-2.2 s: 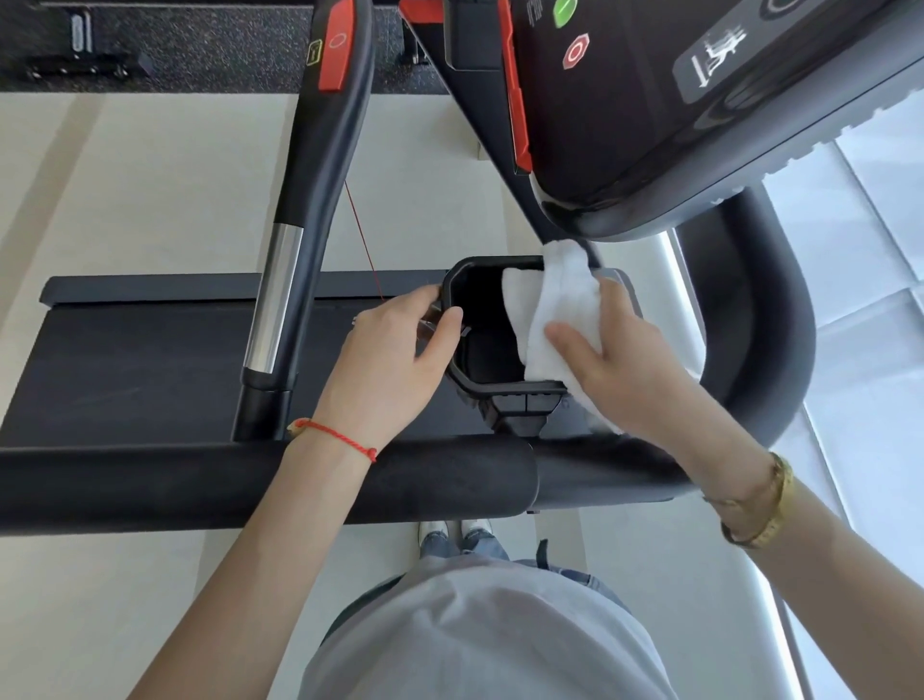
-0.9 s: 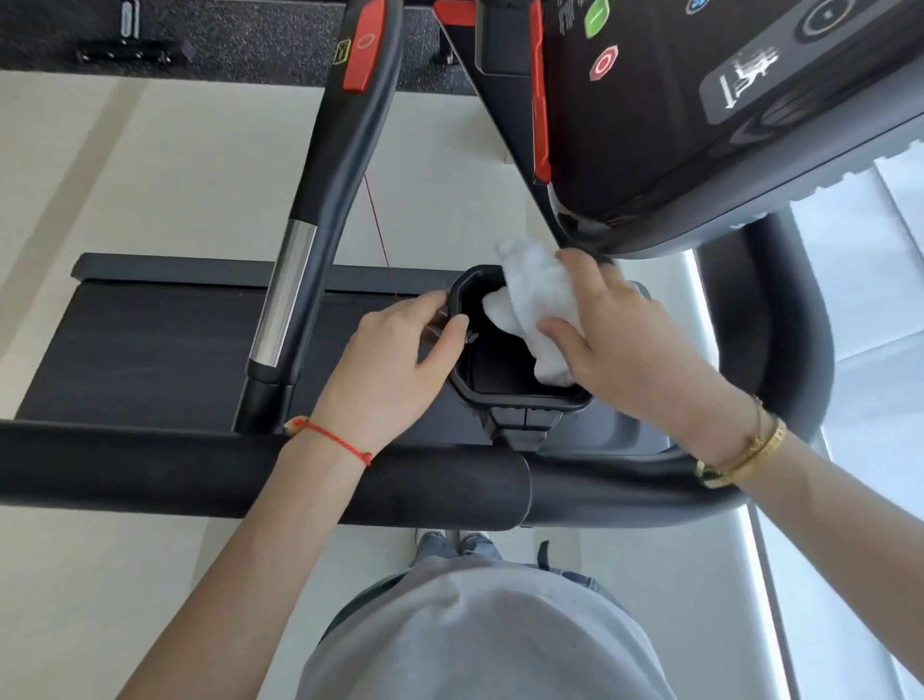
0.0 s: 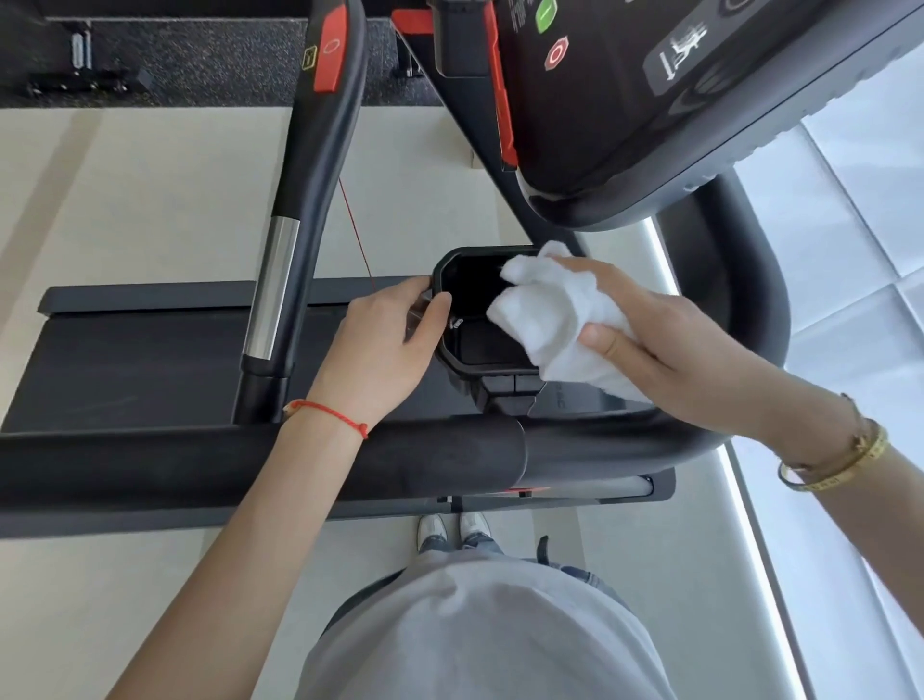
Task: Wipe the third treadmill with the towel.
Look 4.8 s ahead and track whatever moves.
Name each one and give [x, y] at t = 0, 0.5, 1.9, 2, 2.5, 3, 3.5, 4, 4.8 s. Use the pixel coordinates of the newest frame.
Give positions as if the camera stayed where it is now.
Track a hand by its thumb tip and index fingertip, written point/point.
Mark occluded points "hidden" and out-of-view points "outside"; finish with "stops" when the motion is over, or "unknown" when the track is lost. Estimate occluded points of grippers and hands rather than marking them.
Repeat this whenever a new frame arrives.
white towel: [560, 320] [496, 374] [415, 396] [376, 446] [352, 464] [351, 456] [173, 461] outside outside
left hand: [441, 291]/[453, 299] [418, 285]/[414, 328] [277, 421]/[302, 386] [261, 430]/[286, 393] [139, 444]/[174, 416] [89, 435]/[119, 416] outside/[7, 427] outside outside
right hand: [577, 321]/[553, 263] [459, 387]/[486, 364] [411, 393]/[400, 337] [376, 441]/[363, 385] [285, 444]/[330, 397] [270, 445]/[342, 398] [87, 472]/[157, 398] outside outside

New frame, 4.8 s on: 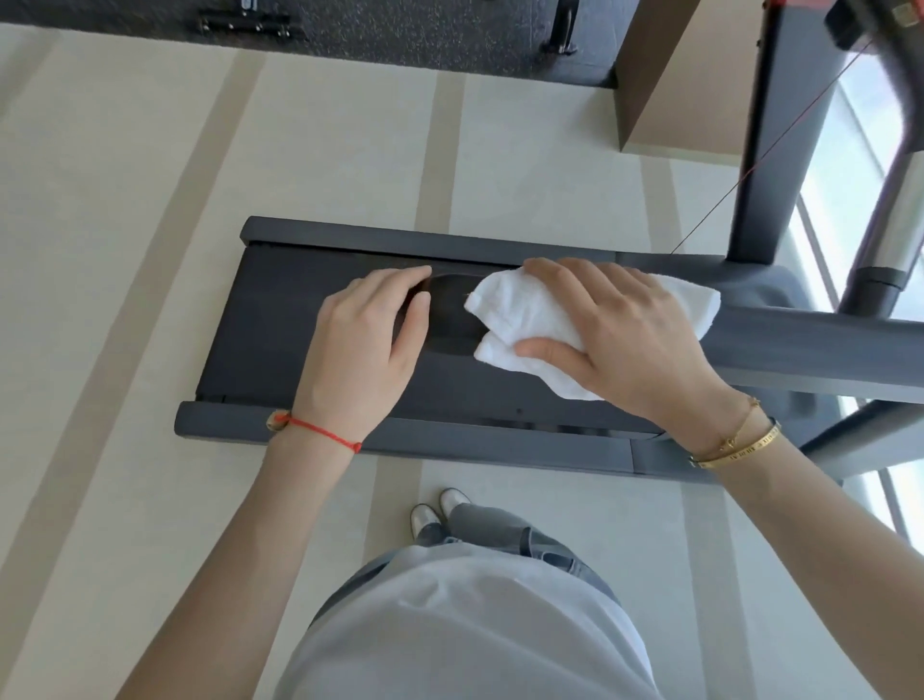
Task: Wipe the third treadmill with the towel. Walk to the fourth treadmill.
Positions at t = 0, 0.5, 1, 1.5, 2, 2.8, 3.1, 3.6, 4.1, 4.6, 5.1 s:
white towel: [577, 325] [412, 322] [195, 407] outside outside outside outside outside outside outside outside
left hand: [416, 296]/[423, 275] [238, 406]/[237, 380] [19, 576]/[13, 551] outside outside outside outside outside outside outside outside
right hand: [516, 333]/[538, 264] [366, 340]/[359, 299] [157, 440]/[139, 404] outside outside outside outside outside outside outside outside

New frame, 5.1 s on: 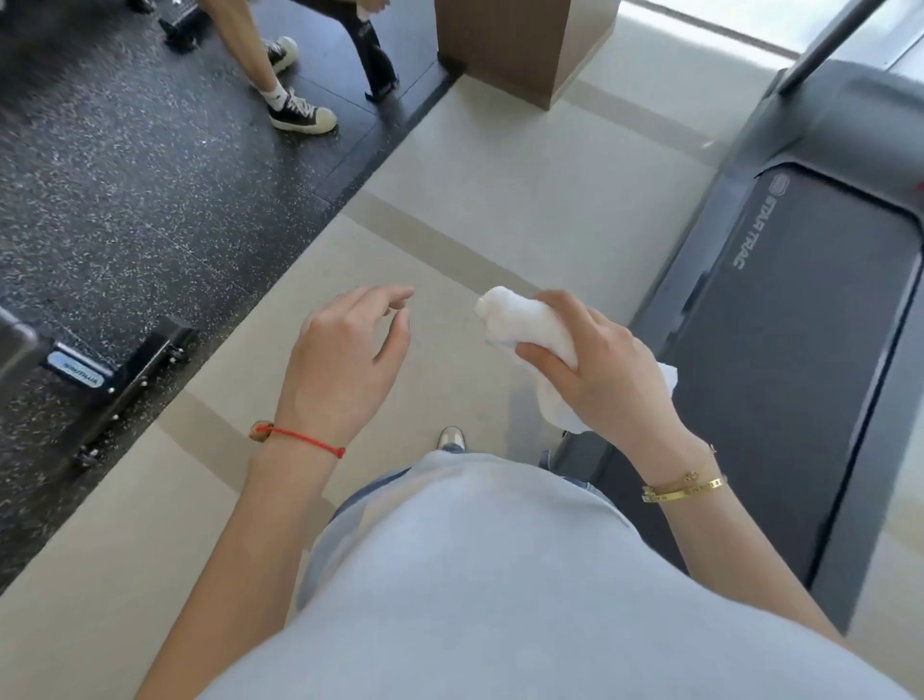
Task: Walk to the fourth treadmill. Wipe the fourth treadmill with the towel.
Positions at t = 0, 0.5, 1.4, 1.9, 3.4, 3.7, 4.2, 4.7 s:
white towel: [559, 351] [615, 187] outside outside outside outside outside outside
left hand: [398, 315]/[406, 296] [517, 111]/[528, 105] outside outside outside outside outside outside
right hand: [525, 340]/[538, 309] [592, 168]/[615, 153] outside outside outside outside outside outside

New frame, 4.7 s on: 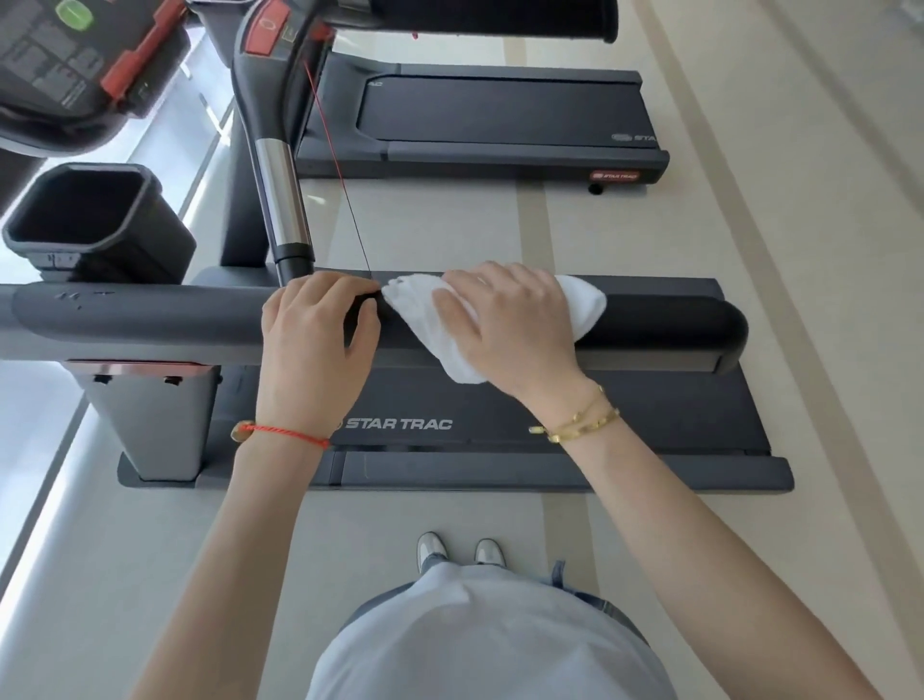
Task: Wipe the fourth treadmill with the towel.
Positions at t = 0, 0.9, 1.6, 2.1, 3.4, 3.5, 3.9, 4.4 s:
white towel: [484, 318] [680, 316] [680, 329] [684, 321] [646, 322] [611, 321] [570, 309] [458, 309]
left hand: [360, 305]/[371, 292] [561, 306]/[555, 292] [566, 295]/[554, 299] [565, 297]/[553, 303] [545, 308]/[549, 284] [511, 305]/[522, 278] [269, 286]/[285, 273] [247, 283]/[270, 289]
right hand: [446, 289]/[455, 294] [686, 274]/[672, 283] [679, 300]/[671, 296] [690, 280]/[667, 298] [592, 302]/[600, 295] [562, 301]/[573, 290] [546, 264]/[555, 305] [428, 264]/[442, 298]

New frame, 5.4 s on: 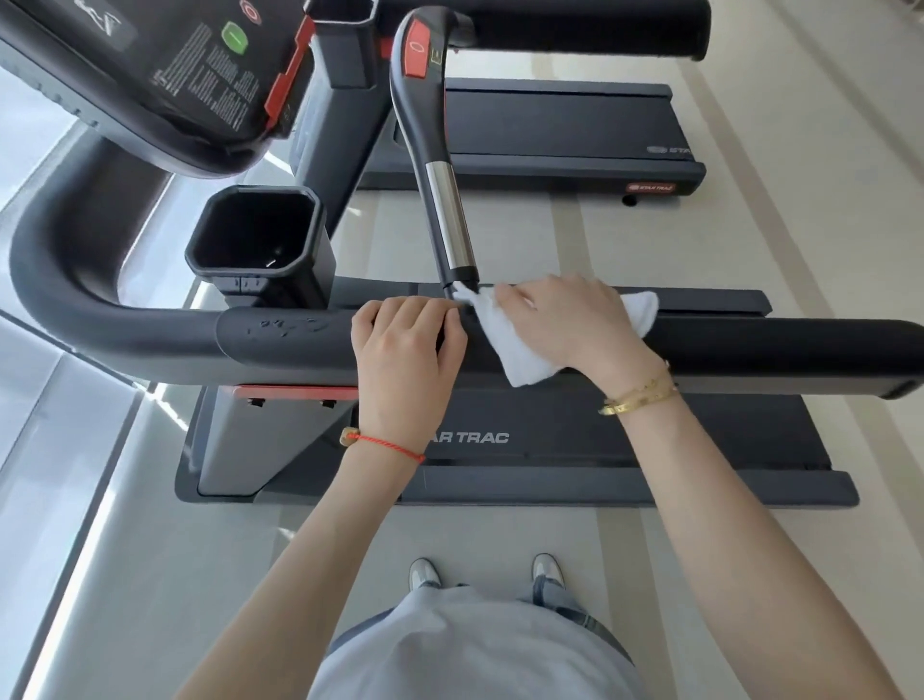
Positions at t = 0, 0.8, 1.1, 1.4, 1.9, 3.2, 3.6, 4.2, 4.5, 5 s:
white towel: [546, 329] [534, 332] [610, 338] [548, 337] [549, 339] [669, 337] [636, 345] [795, 336] [693, 338] [577, 339]
left hand: [435, 308]/[445, 321] [438, 306]/[438, 340] [439, 309]/[451, 314] [434, 308]/[443, 328] [436, 308]/[446, 321] [440, 312]/[452, 314] [519, 315]/[520, 329] [624, 315]/[623, 319] [593, 321]/[593, 320] [432, 321]/[445, 306]
right hand: [504, 276]/[518, 321] [495, 305]/[507, 315] [583, 290]/[587, 330] [515, 311]/[521, 315] [522, 312]/[523, 318] [649, 290]/[652, 339] [608, 316]/[600, 308] [763, 289]/[790, 338] [659, 297]/[669, 334] [539, 309]/[543, 308]

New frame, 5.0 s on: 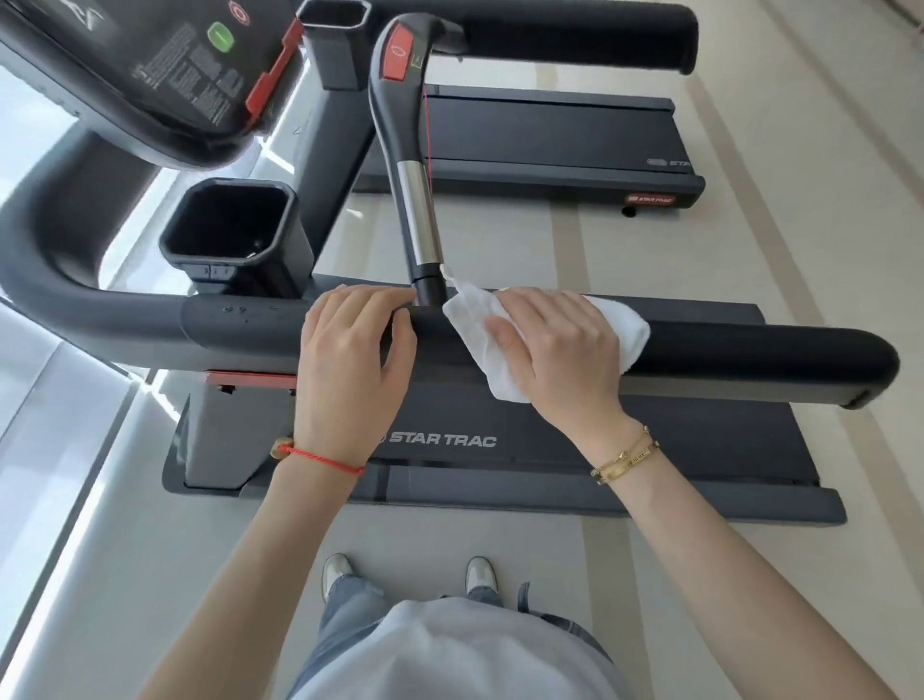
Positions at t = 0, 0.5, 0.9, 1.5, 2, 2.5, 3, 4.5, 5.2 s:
white towel: [537, 336] [384, 320] [255, 313] [275, 319] [237, 321] [268, 324] [316, 226] [283, 211] [271, 210]
left hand: [392, 313]/[407, 299] [138, 277]/[165, 269] [107, 271]/[136, 305] [104, 270]/[128, 311] [104, 269]/[124, 310] [114, 272]/[127, 315] [149, 214]/[168, 208] [191, 198]/[205, 189] [195, 197]/[207, 191]
right hand: [500, 305]/[507, 305] [356, 279]/[372, 304] [217, 285]/[246, 291] [243, 296]/[266, 289] [194, 306]/[231, 286] [190, 294]/[264, 293] [307, 180]/[328, 209] [266, 191]/[260, 188] [247, 202]/[248, 191]

